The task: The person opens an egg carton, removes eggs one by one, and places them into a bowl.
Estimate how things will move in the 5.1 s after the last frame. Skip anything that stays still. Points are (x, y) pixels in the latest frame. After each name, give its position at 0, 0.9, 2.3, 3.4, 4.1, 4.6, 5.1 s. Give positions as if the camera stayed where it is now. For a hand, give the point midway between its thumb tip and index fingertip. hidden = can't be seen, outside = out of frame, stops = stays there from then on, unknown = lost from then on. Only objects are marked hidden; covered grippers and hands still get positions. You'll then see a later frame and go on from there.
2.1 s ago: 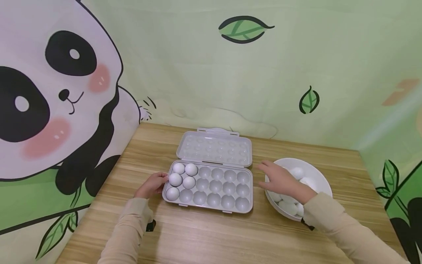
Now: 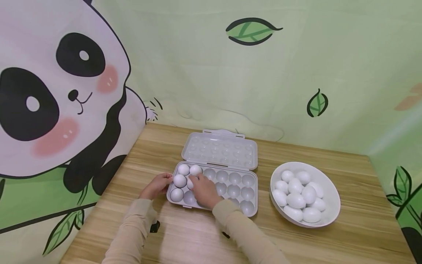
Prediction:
white egg: (191, 183) (213, 169) (292, 163) (323, 191) (325, 202) stops
right hand: (190, 178) (211, 163) (284, 157) (310, 184) (312, 194) stops

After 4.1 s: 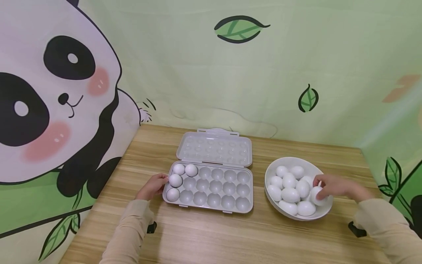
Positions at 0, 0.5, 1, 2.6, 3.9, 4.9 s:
right hand: (305, 189) (306, 191) (306, 192) (289, 172) (195, 165) (188, 170)

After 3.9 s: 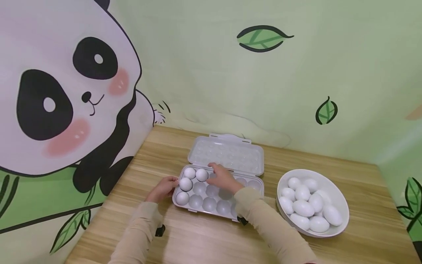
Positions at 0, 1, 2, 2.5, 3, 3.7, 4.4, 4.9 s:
white egg: (202, 175) (199, 173) (202, 174) (207, 173) (229, 164) (298, 164) (323, 179) (326, 185)
right hand: (206, 169) (198, 174) (200, 174) (203, 167) (224, 159) (288, 160) (311, 174) (312, 180)

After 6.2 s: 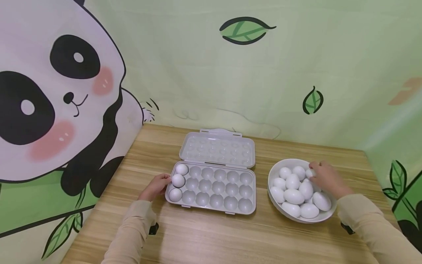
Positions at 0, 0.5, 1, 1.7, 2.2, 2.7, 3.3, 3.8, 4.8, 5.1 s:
white egg: (175, 194) (175, 194) (175, 194) (175, 194) (175, 194) (176, 194) (175, 193) (174, 194) (179, 191) (183, 185)
right hand: (299, 169) (298, 167) (280, 151) (208, 178) (185, 185) (174, 189) (174, 189) (176, 189) (178, 185) (183, 179)

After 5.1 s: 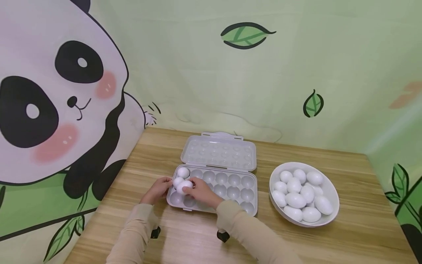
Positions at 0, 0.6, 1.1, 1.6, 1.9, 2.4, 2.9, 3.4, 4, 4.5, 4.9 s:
white egg: (185, 188) (204, 174) (238, 157) (275, 159) (282, 167) (283, 173) (282, 175) stops
right hand: (184, 182) (202, 169) (233, 155) (266, 156) (273, 163) (275, 169) (273, 171) (271, 172) (270, 167) (247, 156) (212, 168)

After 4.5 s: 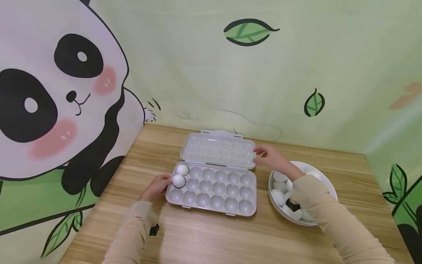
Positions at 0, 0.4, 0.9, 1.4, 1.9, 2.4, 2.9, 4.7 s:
white egg: (179, 181) (179, 181) (179, 181) (178, 181) (177, 181) (177, 182) (182, 176) (263, 166)
right hand: (248, 154) (212, 166) (184, 176) (178, 178) (178, 177) (179, 178) (182, 174) (255, 164)

